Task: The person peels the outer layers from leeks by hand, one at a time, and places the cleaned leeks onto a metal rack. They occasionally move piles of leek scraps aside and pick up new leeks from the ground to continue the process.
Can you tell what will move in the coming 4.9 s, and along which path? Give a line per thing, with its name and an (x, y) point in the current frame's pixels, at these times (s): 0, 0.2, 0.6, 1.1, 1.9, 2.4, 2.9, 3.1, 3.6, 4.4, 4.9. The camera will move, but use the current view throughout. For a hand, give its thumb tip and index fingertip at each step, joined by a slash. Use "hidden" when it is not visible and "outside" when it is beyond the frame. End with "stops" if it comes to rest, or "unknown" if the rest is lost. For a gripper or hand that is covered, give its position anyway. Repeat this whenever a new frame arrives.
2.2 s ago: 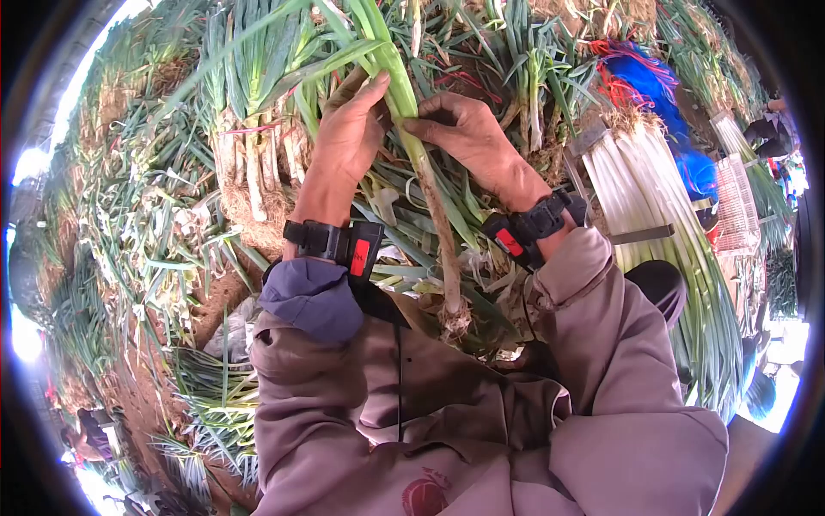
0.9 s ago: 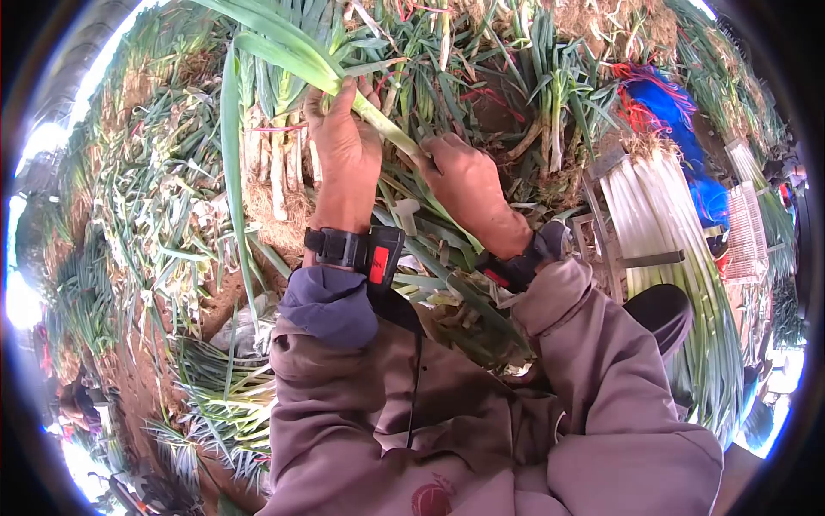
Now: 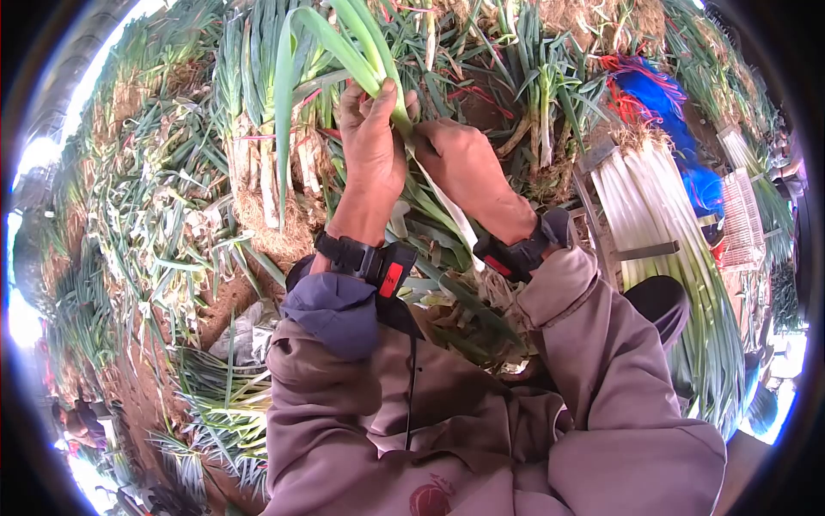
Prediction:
long leek with white stalk: (412, 148) (413, 150) (404, 136) (413, 136) (425, 150) (379, 147) (363, 146) (367, 147) (336, 155) (388, 149) (371, 148)
left hand: (392, 85)/(376, 80) (390, 86)/(378, 82) (356, 80)/(365, 77) (368, 67)/(376, 70) (400, 76)/(406, 72) (339, 77)/(330, 83) (314, 72)/(294, 73) (316, 77)/(292, 77) (273, 90)/(252, 89) (318, 75)/(333, 73) (299, 84)/(319, 70)
right hand: (421, 145)/(422, 133) (422, 152)/(422, 138) (473, 152)/(470, 157) (509, 162)/(517, 148) (418, 124)/(429, 118) (483, 171)/(486, 171) (514, 265)/(518, 245) (454, 246)/(468, 209) (518, 268)/(521, 261) (423, 179)/(421, 174) (456, 178)/(447, 186)

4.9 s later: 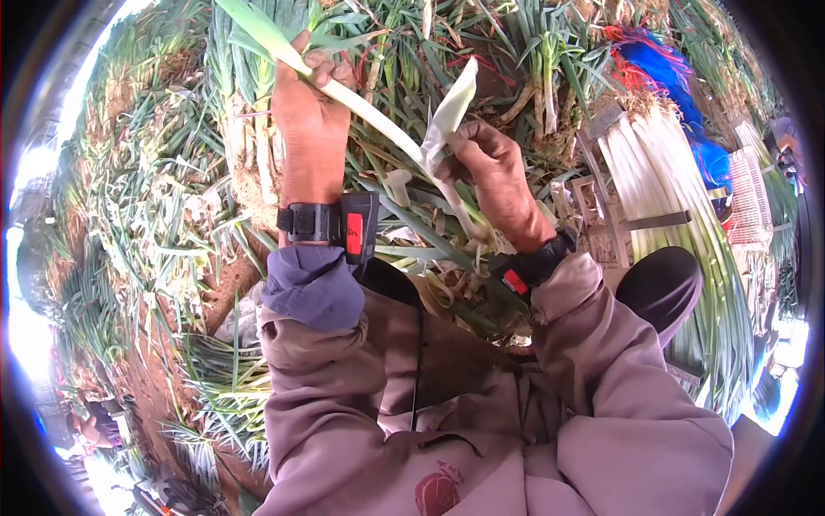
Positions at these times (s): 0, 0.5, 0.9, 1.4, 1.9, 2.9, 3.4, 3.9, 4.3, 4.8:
long leek with white stalk: (365, 111) (331, 120) (319, 126) (329, 107) (316, 122) (329, 116) (330, 114) (334, 82) (476, 74) hidden
left hand: (286, 50)/(307, 36) (241, 74)/(253, 67) (234, 93)/(237, 101) (247, 92)/(268, 84) (232, 96)/(240, 93) (237, 78)/(244, 79) (238, 74)/(260, 60) (255, 58)/(264, 50) (433, 59)/(441, 58) (487, 49)/(499, 60)
right hand: (456, 137)/(447, 146) (482, 238)/(483, 247) (478, 244)/(480, 217) (453, 192)/(438, 208) (492, 230)/(491, 205) (452, 189)/(447, 171) (453, 207)/(445, 218) (434, 236)/(429, 226) (513, 75)/(496, 82) unknown

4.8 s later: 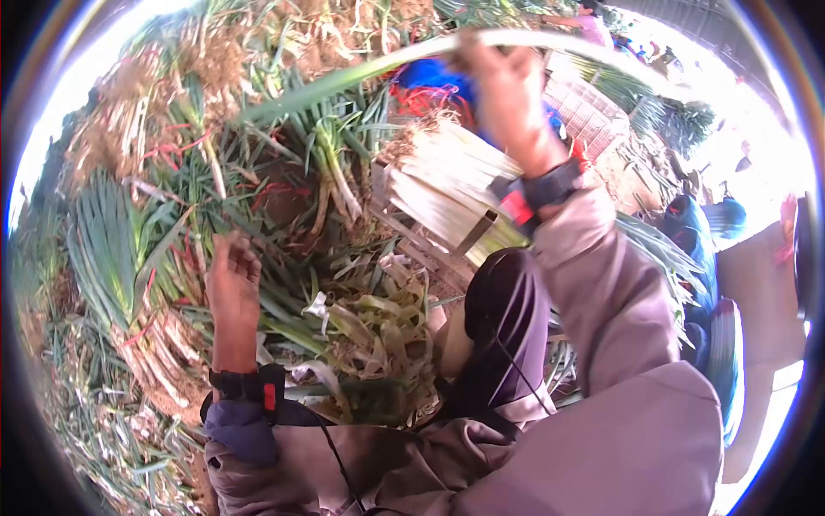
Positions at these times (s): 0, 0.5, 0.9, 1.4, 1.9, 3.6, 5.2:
long leek with white stalk: (483, 41) (577, 157) (535, 163) (540, 172) (542, 177) hidden hidden
left hand: (216, 239)/(234, 235) (371, 193)/(371, 196) (482, 143)/(477, 135) (485, 151)/(478, 145) (484, 153)/(481, 147) (119, 336)/(117, 320) (269, 280)/(227, 223)
right hand: (460, 39)/(455, 55) (582, 161)/(580, 158) (540, 175)/(544, 172) (563, 189)/(574, 192) (569, 201)/(575, 206) (341, 260)/(356, 250) (437, 172)/(399, 155)

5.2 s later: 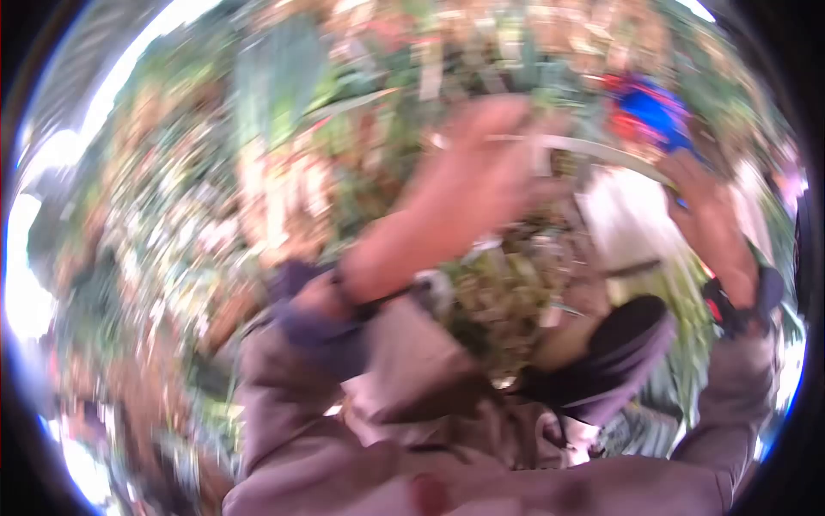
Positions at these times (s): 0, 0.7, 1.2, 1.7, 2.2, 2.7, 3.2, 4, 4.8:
thin peeled leek: (625, 160) (209, 394) hidden hidden hidden hidden hidden hidden hidden
large pile of leek peelings: (496, 284) (496, 284) (496, 284) (452, 272) (453, 268) (446, 270) (444, 243) hidden hidden
left hand: (541, 181)/(543, 114) (212, 389)/(211, 396) (332, 337)/(337, 336) (396, 280)/(403, 303) (401, 282)/(414, 290) (412, 252)/(418, 262) (405, 241)/(409, 252) outside (326, 112)/(333, 121)
right hand: (678, 198)/(666, 167) (489, 186)/(490, 172) (530, 232)/(547, 237) (529, 258)/(537, 260) (506, 276)/(517, 274) (508, 289)/(517, 290) (509, 274)/(517, 276) outside (419, 101)/(421, 124)

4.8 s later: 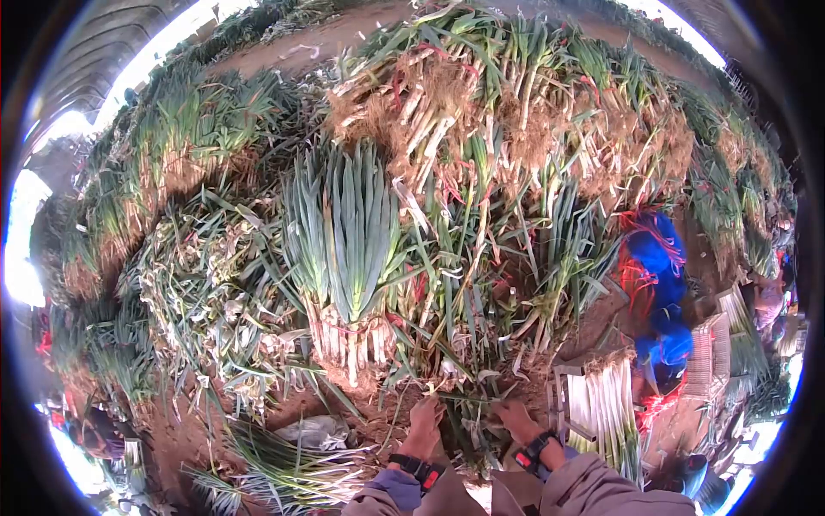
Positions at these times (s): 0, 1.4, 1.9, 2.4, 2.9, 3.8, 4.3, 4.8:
handful of leek leaf scraps: (470, 419) (470, 419) (469, 417) (465, 424) (463, 430) (479, 412) (507, 416) hidden
left hand: (435, 394)/(438, 397) (444, 380)/(424, 382) (462, 424)/(447, 431) (467, 423)/(458, 424) (467, 425)/(455, 423) (491, 413)/(494, 417) (505, 412)/(493, 402) (402, 418)/(398, 414)
right hand: (491, 404)/(488, 410) (476, 348)/(484, 335) (488, 402)/(486, 395) (473, 429)/(471, 422) (498, 377)/(512, 372) (483, 428)/(495, 410) (514, 418)/(514, 412) (407, 143)/(396, 118)

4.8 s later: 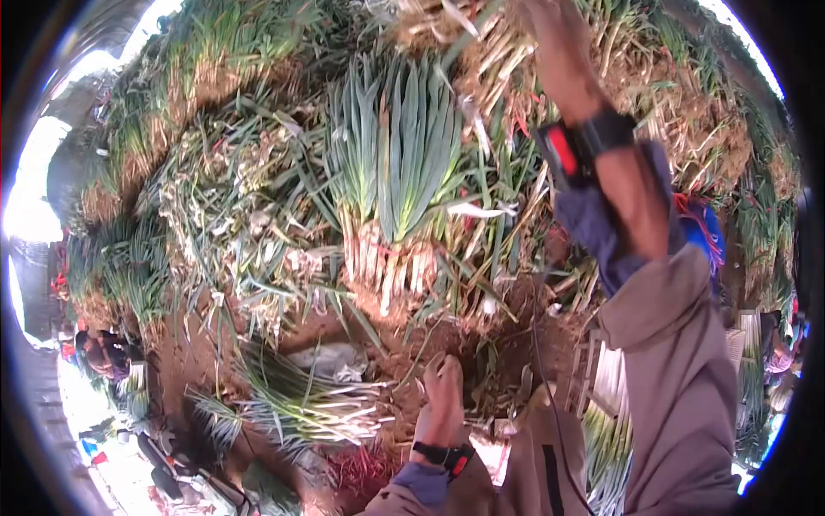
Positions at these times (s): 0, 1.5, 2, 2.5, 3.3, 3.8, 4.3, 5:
leafy leek with dirty stalk: hidden hidden hidden (508, 311) (513, 369) (509, 361) (511, 368) (518, 377)
left hand: (450, 360)/(444, 354) (468, 355)/(472, 351) (449, 337)/(461, 327) (498, 396)/(501, 383) (510, 352)/(515, 349) (517, 351)/(517, 335) (521, 359)/(522, 341) (523, 365)/(530, 355)
right hand: (532, 31)/(523, 2) (514, 309)/(519, 305) (500, 303)/(502, 302) (513, 346)/(513, 350) (508, 441)/(514, 437) (513, 389)/(514, 370) (512, 383)/(514, 377) (526, 381)/(529, 369)

